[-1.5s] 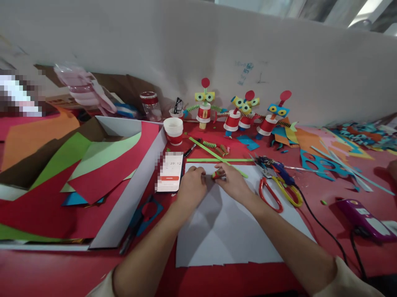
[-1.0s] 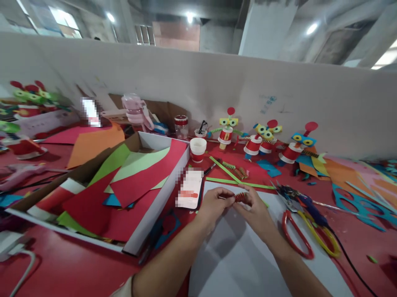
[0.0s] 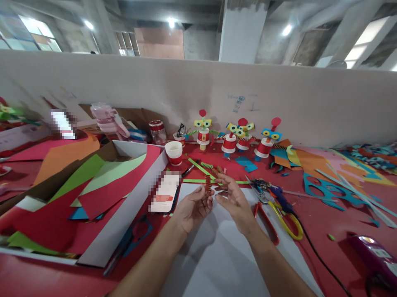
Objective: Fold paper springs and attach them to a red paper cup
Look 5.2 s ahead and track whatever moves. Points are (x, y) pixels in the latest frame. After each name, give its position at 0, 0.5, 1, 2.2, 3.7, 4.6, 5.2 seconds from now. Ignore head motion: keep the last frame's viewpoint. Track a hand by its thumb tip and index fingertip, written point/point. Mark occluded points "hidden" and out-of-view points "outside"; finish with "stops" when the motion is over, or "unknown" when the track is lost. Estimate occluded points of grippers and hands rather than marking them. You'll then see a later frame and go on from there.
red and green folded paper spring: (208, 185) (218, 189) (218, 188) (215, 189) (205, 186) (210, 192) (209, 188)
left hand: (207, 186)/(207, 187) (217, 196)/(213, 190) (216, 194)/(213, 187) (216, 193)/(214, 188) (205, 190)/(205, 186) (200, 198)/(201, 191) (206, 194)/(210, 189)
right hand: (216, 194)/(219, 176) (222, 188)/(218, 178) (226, 183)/(221, 179) (223, 187)/(221, 179) (220, 193)/(216, 188) (216, 200)/(209, 194) (219, 196)/(215, 182)

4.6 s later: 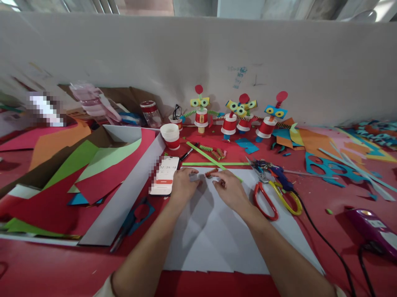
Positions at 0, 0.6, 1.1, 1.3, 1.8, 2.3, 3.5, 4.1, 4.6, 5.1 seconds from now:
red and green folded paper spring: (209, 175) (209, 171) (210, 167) (208, 169) (206, 169) (205, 179) (207, 172) (206, 175) stops
left hand: (200, 181)/(200, 174) (205, 177)/(209, 172) (210, 172)/(209, 170) (211, 174)/(211, 171) (206, 174)/(205, 170) (200, 179)/(202, 176) (203, 178)/(204, 176) (200, 178)/(204, 178) stops
right hand: (216, 182)/(208, 176) (219, 178)/(215, 165) (212, 176)/(214, 159) (211, 179)/(213, 159) (217, 176)/(215, 166) (211, 182)/(208, 164) (223, 168)/(218, 165) (215, 183)/(205, 177) (255, 162)/(248, 160) (213, 183)/(208, 175)

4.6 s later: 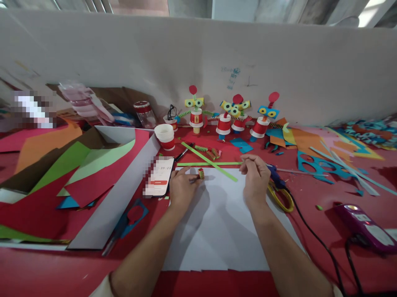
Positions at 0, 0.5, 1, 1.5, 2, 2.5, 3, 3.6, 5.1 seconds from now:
left hand: (199, 178)/(199, 179) (196, 179)/(198, 180) (196, 178)/(199, 179) (197, 179)/(202, 175) (198, 181)/(203, 174) (198, 179)/(203, 173) (197, 181)/(201, 176) (203, 173)/(202, 166) (206, 173)/(201, 171)
right hand: (248, 161)/(242, 159) (208, 183)/(203, 175) (207, 179)/(202, 178) (207, 179)/(202, 181) (208, 181)/(203, 176) (210, 181)/(203, 179) (210, 181)/(204, 177) (205, 177)/(204, 167) (211, 173)/(207, 170)

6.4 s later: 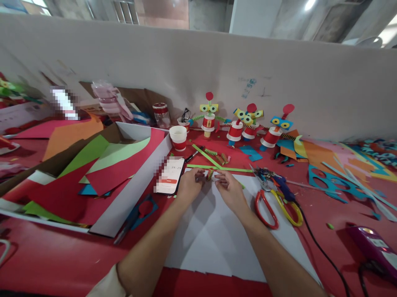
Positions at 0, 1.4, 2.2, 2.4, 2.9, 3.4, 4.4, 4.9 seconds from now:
red and green folded paper spring: (210, 175) (217, 172) (217, 173) (215, 172) (214, 174) (209, 173) (209, 170) (209, 170)
left hand: (201, 182)/(206, 173) (216, 176)/(215, 175) (218, 176)/(217, 172) (218, 176)/(216, 174) (218, 176)/(211, 175) (214, 175)/(208, 174) (211, 175)/(209, 171) (211, 175)/(211, 172)
right hand: (217, 182)/(216, 172) (218, 179)/(214, 174) (217, 183)/(214, 180) (216, 183)/(212, 181) (217, 185)/(212, 182) (220, 180)/(215, 179) stops

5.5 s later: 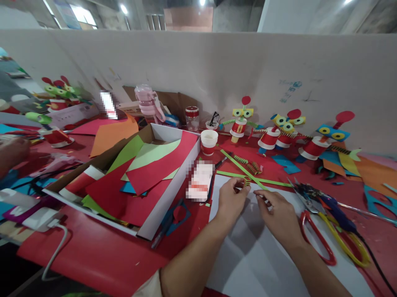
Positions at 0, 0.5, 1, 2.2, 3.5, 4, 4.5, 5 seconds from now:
blue hot glue gun: (328, 202) (328, 202) (328, 202) hidden (307, 194) (297, 195) (291, 196) (288, 198)
left hand: (248, 187)/(248, 184) (247, 187)/(245, 184) (248, 189)/(247, 186) (252, 195)/(251, 191) (254, 192)/(249, 188) (249, 190)/(246, 188) (247, 190)/(247, 188) (248, 192)/(249, 190)

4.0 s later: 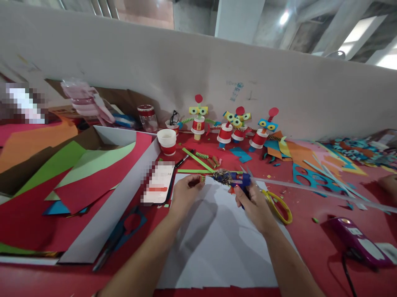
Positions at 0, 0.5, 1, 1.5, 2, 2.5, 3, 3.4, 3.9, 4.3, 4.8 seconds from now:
red and green folded paper spring: (201, 179) (201, 180) (202, 180) (202, 180) (202, 180) (203, 181) (202, 179) (202, 179) (202, 178) (201, 176) (195, 185)
blue hot glue gun: (239, 179) (235, 180) (234, 182) (231, 185) (232, 185) (234, 184) (236, 184) (236, 184) (245, 177) (264, 176) (266, 182)
left hand: (205, 182)/(204, 180) (204, 183)/(204, 181) (204, 184)/(205, 182) (203, 184)/(205, 181) (203, 183)/(204, 180) (205, 183)/(205, 180) (204, 182)/(205, 179) (206, 182)/(205, 179) (205, 181)/(204, 178) (202, 176)/(203, 173) (193, 185)/(202, 178)
right hand: (235, 186)/(234, 189) (233, 188)/(231, 189) (231, 190)/(229, 186) (228, 191)/(227, 186) (231, 191)/(228, 185) (232, 190)/(228, 184) (232, 190)/(230, 187) (233, 190)/(231, 187) (244, 182)/(242, 187) (260, 177)/(266, 185) (213, 183)/(208, 179)

